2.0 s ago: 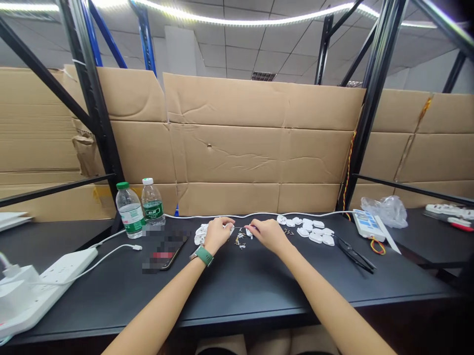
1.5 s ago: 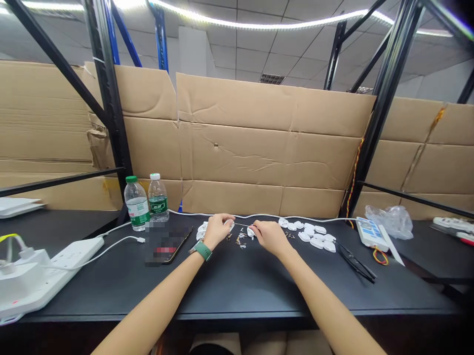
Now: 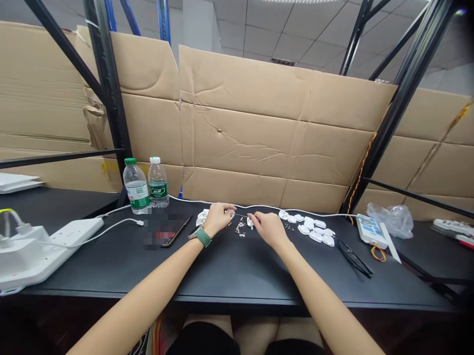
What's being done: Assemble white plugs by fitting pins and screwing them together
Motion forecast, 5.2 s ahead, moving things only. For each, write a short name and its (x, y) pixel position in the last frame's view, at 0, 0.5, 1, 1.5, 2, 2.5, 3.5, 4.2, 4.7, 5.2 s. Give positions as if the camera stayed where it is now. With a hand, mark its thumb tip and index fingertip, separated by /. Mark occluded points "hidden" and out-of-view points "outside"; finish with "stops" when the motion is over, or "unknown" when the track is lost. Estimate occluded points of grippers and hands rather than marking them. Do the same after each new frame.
small red-handled screwdriver: (248, 216) (263, 209) (263, 209) (260, 209) (258, 210) (259, 210) (251, 216) stops
right hand: (250, 215)/(256, 225) (260, 208)/(259, 208) (264, 206)/(264, 209) (262, 207)/(263, 208) (259, 209)/(260, 210) (258, 211)/(259, 211) (251, 216)/(252, 217) (253, 216)/(256, 227) (254, 216)/(252, 222) (255, 216)/(253, 226)

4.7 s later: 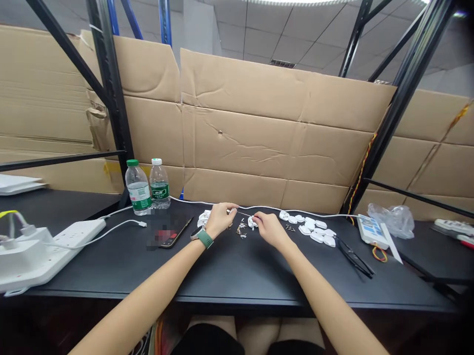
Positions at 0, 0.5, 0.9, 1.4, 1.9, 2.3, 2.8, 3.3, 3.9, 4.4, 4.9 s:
small red-handled screwdriver: (251, 216) (253, 216) (246, 227) (249, 221) (252, 219) (252, 220) (252, 222) stops
white plug body: (231, 212) (231, 211) (231, 214) (235, 217) (242, 221) (243, 223) stops
left hand: (236, 210)/(240, 209) (233, 208)/(236, 207) (233, 213)/(237, 210) (237, 216)/(241, 213) (246, 225)/(251, 219) (247, 227)/(252, 222) (248, 227)/(253, 225) (249, 227)/(252, 226) (249, 228)/(252, 228) stops
right hand: (255, 217)/(253, 223) (256, 217)/(254, 226) (250, 232)/(246, 233) (250, 225)/(249, 226) (251, 221)/(248, 219) (250, 222)/(248, 222) (251, 223)/(249, 224) (252, 225)/(248, 224) stops

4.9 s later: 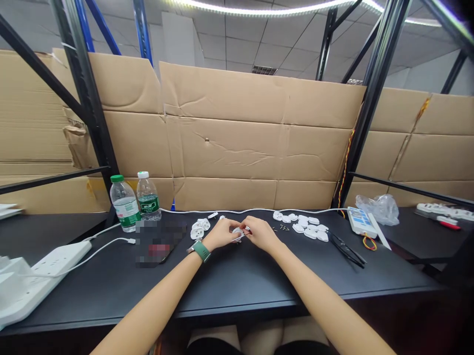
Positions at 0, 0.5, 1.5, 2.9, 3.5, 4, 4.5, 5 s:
small red-handled screwdriver: (246, 230) (247, 228) (248, 228) (254, 212) (257, 210) (258, 211) (258, 212) (257, 218)
right hand: (247, 231)/(241, 230) (245, 229)/(242, 229) (245, 229)/(245, 230) (252, 221)/(251, 214) (256, 208)/(255, 211) (257, 208)/(257, 213) (257, 208)/(258, 215) (256, 210)/(259, 219)

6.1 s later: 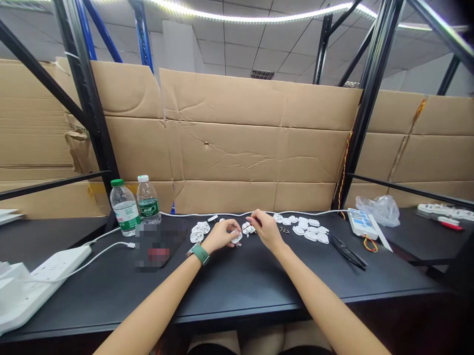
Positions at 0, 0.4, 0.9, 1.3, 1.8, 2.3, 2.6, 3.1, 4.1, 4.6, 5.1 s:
small red-handled screwdriver: (252, 222) (251, 224) (251, 222) (252, 216) (255, 212) hidden hidden hidden hidden hidden hidden
right hand: (249, 218)/(252, 223) (247, 219)/(251, 223) (250, 216)/(252, 219) (254, 212)/(255, 208) (260, 214)/(253, 215) (242, 232)/(243, 235) (242, 232)/(245, 236) (245, 230)/(246, 233) (246, 233)/(244, 234) stops

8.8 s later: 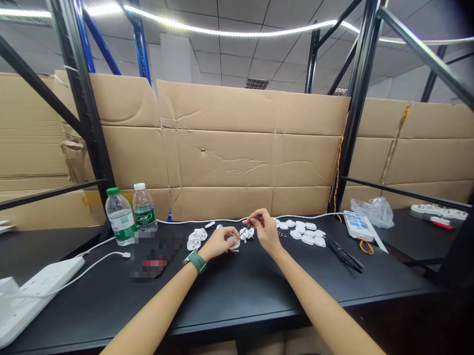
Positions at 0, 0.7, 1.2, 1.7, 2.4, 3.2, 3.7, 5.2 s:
white plug body: (233, 242) (233, 242) (232, 241) (233, 242) (230, 239) (228, 236) (223, 232) (223, 231)
left hand: (238, 242)/(240, 240) (238, 241)/(239, 240) (237, 241)/(239, 239) (237, 241)/(239, 240) (234, 237)/(236, 236) (232, 234)/(234, 233) (227, 230)/(229, 228) (225, 230)/(230, 230)
right hand: (253, 218)/(253, 219) (249, 221)/(249, 222) (248, 222)/(249, 223) (246, 225)/(247, 225) (246, 229)/(240, 225) (247, 221)/(251, 228) (247, 226)/(245, 226) (244, 228)/(251, 240)

